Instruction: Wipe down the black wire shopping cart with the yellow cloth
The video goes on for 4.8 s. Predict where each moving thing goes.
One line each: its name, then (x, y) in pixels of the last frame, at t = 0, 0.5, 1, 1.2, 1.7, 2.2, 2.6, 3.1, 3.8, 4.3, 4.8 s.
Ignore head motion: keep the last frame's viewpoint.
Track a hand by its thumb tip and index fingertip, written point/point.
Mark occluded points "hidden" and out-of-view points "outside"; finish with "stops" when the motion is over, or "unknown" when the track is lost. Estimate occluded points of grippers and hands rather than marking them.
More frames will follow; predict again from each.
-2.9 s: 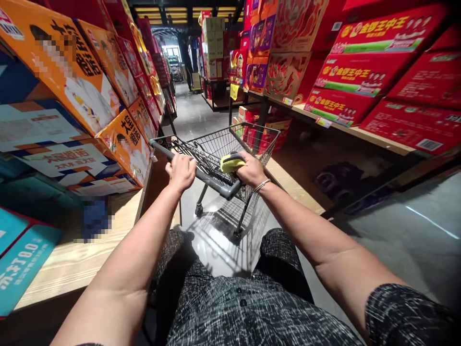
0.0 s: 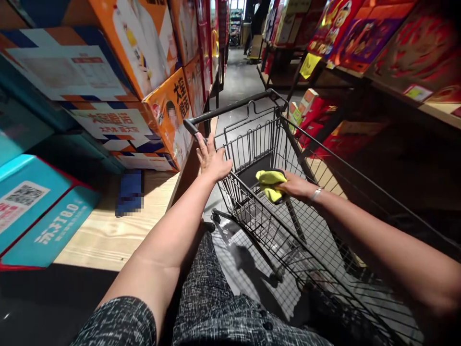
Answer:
black wire shopping cart: (292, 207) (292, 204) (291, 203) (290, 202) (291, 200) (294, 202) (291, 199) (292, 197) (294, 199) stops
yellow cloth: (271, 184) (235, 129) (247, 200) (247, 183) (251, 173) (269, 141) (267, 167) (277, 136) (270, 193) (240, 212) (273, 199)
left hand: (230, 162)/(226, 152) (230, 167)/(232, 133) (234, 171)/(242, 160) (235, 171)/(243, 163) (235, 171)/(244, 164) (235, 171)/(242, 165) (235, 171)/(243, 164) (234, 171)/(245, 165) (237, 169)/(246, 163) (238, 169)/(247, 163) (240, 163)/(249, 159)
right hand: (269, 189)/(266, 181) (241, 142)/(236, 129) (250, 202)/(246, 204) (254, 181)/(245, 178) (254, 177)/(246, 174) (272, 142)/(268, 136) (272, 174)/(265, 165) (278, 143)/(279, 132) (270, 198)/(269, 190) (247, 215)/(238, 213) (276, 204)/(270, 200)

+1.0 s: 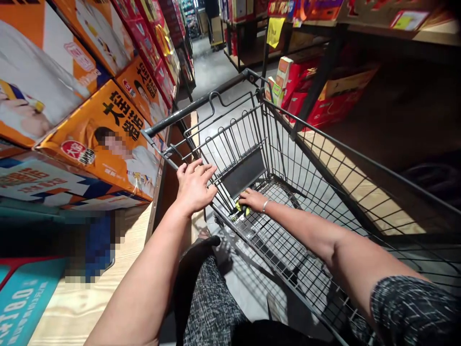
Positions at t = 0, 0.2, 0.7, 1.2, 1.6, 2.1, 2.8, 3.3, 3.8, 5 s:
black wire shopping cart: (288, 207) (286, 205) (286, 203) (290, 205) (286, 202) (287, 199) (290, 200) (289, 200) (291, 202) (293, 196)
yellow cloth: (243, 205) (236, 189) (239, 174) (247, 134) (255, 162) (256, 125) (268, 186) (241, 218) (273, 193) (273, 187)
left hand: (212, 184)/(219, 168) (212, 185)/(220, 171) (213, 185)/(223, 172) (213, 185)/(221, 174) (212, 185)/(221, 172) (212, 186)/(223, 173) (214, 182)/(225, 170) (216, 182)/(225, 170) (217, 173)/(227, 164) (280, 208)/(271, 199)
right hand: (247, 207)/(243, 209) (243, 184)/(233, 183) (243, 177)/(235, 177) (250, 135)/(244, 129) (262, 168)/(252, 160) (259, 133)/(257, 120) (270, 192)/(267, 184) (248, 219)/(239, 219) (277, 197)/(270, 194) (281, 190)/(275, 185)

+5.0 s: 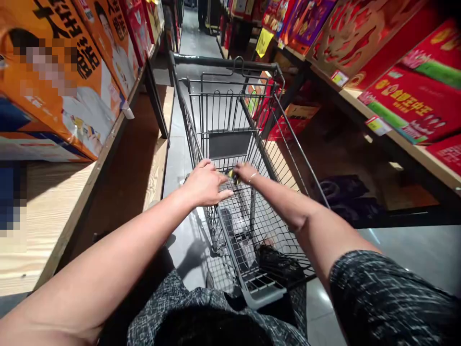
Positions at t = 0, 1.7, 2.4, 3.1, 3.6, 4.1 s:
black wire shopping cart: (245, 178) (244, 176) (244, 166) stops
yellow cloth: (233, 176) (272, 191) (271, 217) hidden hidden (216, 205)
left hand: (233, 185)/(228, 179) (226, 176)/(226, 165) (229, 165)/(225, 158) (226, 162)/(226, 160) (220, 155)/(224, 154) (221, 155)/(226, 155)
right hand: (239, 179)/(235, 174) (272, 190)/(274, 188) (269, 222)/(266, 218) unknown

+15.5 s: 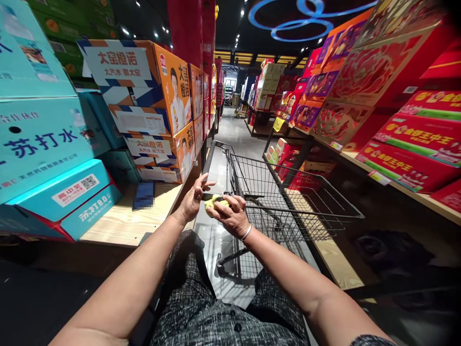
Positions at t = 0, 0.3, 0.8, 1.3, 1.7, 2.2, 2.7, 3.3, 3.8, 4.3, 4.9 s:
yellow cloth: (215, 205) (235, 217) (226, 200) (250, 198) (268, 200) (239, 198) (244, 230) (242, 200) (250, 222) (297, 208) (244, 213)
left hand: (197, 188)/(208, 174) (197, 184)/(210, 175) (214, 190)/(215, 183) (227, 202)/(225, 190) (228, 198)/(226, 189) (225, 197)/(224, 189) (223, 194)/(222, 186) (222, 195)/(218, 189) (224, 193)/(223, 185) (244, 213)/(245, 197) (227, 206)/(231, 195)
right hand: (217, 213)/(206, 211) (236, 219)/(229, 218) (229, 207)/(224, 202) (251, 204)/(250, 195) (272, 204)/(270, 198) (241, 203)/(240, 193) (244, 234)/(240, 232) (243, 208)/(238, 203) (253, 229)/(248, 221) (300, 214)/(299, 206) (249, 219)/(244, 216)

